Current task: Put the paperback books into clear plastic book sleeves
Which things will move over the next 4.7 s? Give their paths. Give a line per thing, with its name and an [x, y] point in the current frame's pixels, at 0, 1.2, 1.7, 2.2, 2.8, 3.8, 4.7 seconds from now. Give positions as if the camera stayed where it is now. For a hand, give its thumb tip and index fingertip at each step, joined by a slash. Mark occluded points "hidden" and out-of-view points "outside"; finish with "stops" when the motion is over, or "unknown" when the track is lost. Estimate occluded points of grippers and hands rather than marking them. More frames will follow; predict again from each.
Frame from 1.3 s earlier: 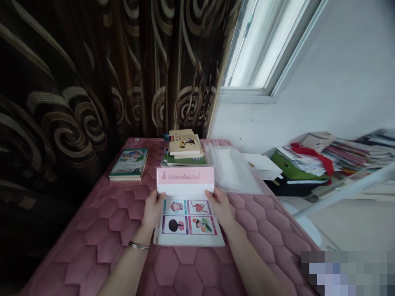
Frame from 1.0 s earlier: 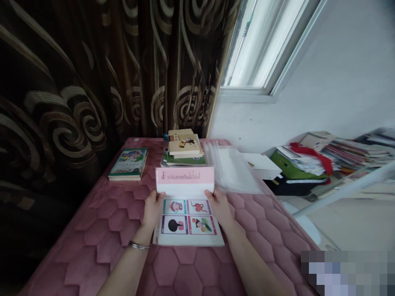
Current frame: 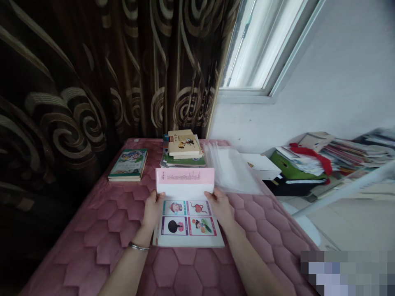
left hand: [163, 193]/[164, 194] [166, 190]/[163, 187] stops
right hand: [207, 192]/[206, 194] [206, 192]/[206, 195] [211, 185]/[211, 180] [209, 165]/[205, 172] [196, 168]/[196, 171] [163, 171]/[167, 172] [211, 176]/[206, 180]

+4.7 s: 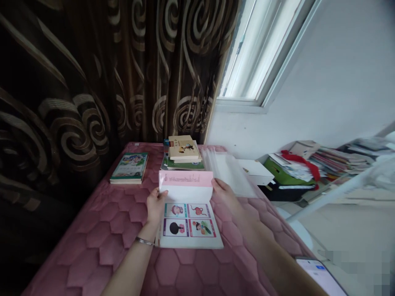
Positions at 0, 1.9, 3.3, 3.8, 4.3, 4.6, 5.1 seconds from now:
pink paperback book in clear sleeve: [188, 210] [185, 243] [188, 244] stops
right hand: [211, 179]/[206, 183] [205, 205]/[201, 212] [203, 209]/[202, 205] [181, 206]/[178, 201] [203, 203]/[202, 201] [207, 205]/[205, 200] [206, 205]/[205, 200]

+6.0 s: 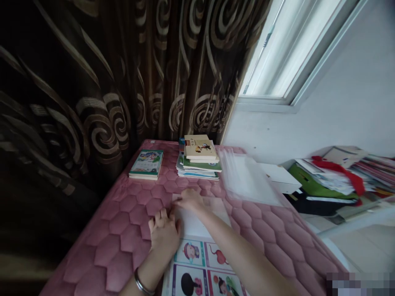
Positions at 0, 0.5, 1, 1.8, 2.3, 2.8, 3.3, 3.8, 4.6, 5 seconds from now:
pink paperback book in clear sleeve: [202, 244] [202, 244] [202, 244] [200, 245] [200, 243] [201, 243] [199, 244] [201, 246] [211, 222] [213, 224]
left hand: [176, 220]/[172, 211] [176, 220]/[173, 209] [176, 219]/[172, 209] [226, 229]/[219, 210] [229, 229]/[220, 212] [230, 230]/[221, 212] [231, 231]/[218, 211] outside/[207, 273] [163, 214]/[177, 211] [165, 216]/[177, 211]
right hand: [172, 204]/[181, 200] [172, 202]/[178, 197] [190, 199]/[190, 200] [228, 217]/[220, 217] [222, 196]/[227, 200] [219, 192]/[224, 195] [203, 206]/[204, 196] [204, 208]/[204, 198] [241, 224]/[246, 225] [245, 229]/[246, 231]

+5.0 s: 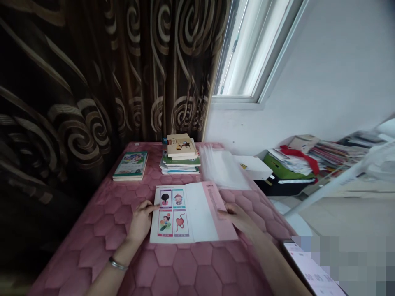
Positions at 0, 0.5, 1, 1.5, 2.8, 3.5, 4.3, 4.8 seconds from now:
pink paperback book in clear sleeve: [192, 213] [194, 213] [192, 213] [173, 215] stops
right hand: [218, 213]/[219, 214] [222, 209]/[216, 205] [223, 197]/[210, 202] [174, 224]/[170, 210] [177, 205]/[180, 191] [159, 200]/[162, 190] [159, 225]/[164, 205] [164, 215]/[159, 206]

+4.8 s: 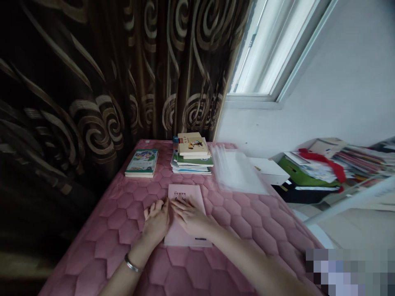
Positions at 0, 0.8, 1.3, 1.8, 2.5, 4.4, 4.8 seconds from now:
pink paperback book in clear sleeve: [186, 215] [186, 214] [187, 215] [186, 214] [190, 213] [196, 203] [195, 204]
left hand: [165, 212]/[168, 200] [166, 211]/[168, 200] [166, 210]/[168, 199] [167, 211]/[167, 210] [179, 204]/[173, 206] [178, 199]/[174, 188] [189, 209]/[195, 198]
right hand: [176, 213]/[171, 204] [190, 200]/[196, 187] [170, 246]/[178, 213] [189, 254]/[194, 223] [188, 204]/[185, 211] [210, 195]/[206, 198] [207, 197]/[208, 196]

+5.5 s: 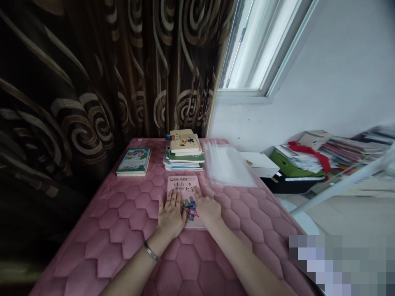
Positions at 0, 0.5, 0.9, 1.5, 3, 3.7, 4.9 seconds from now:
left hand: [185, 208]/[180, 192] [185, 208]/[180, 192] [187, 189]/[189, 180] [176, 187]/[177, 177] [168, 218]/[178, 221] [179, 226]/[180, 227] [167, 229]/[173, 206]
right hand: [199, 196]/[197, 188] [185, 189]/[188, 180] [191, 188]/[193, 179] [182, 187]/[181, 177] [192, 214]/[187, 212] [186, 225]/[184, 227] [208, 226]/[201, 224]

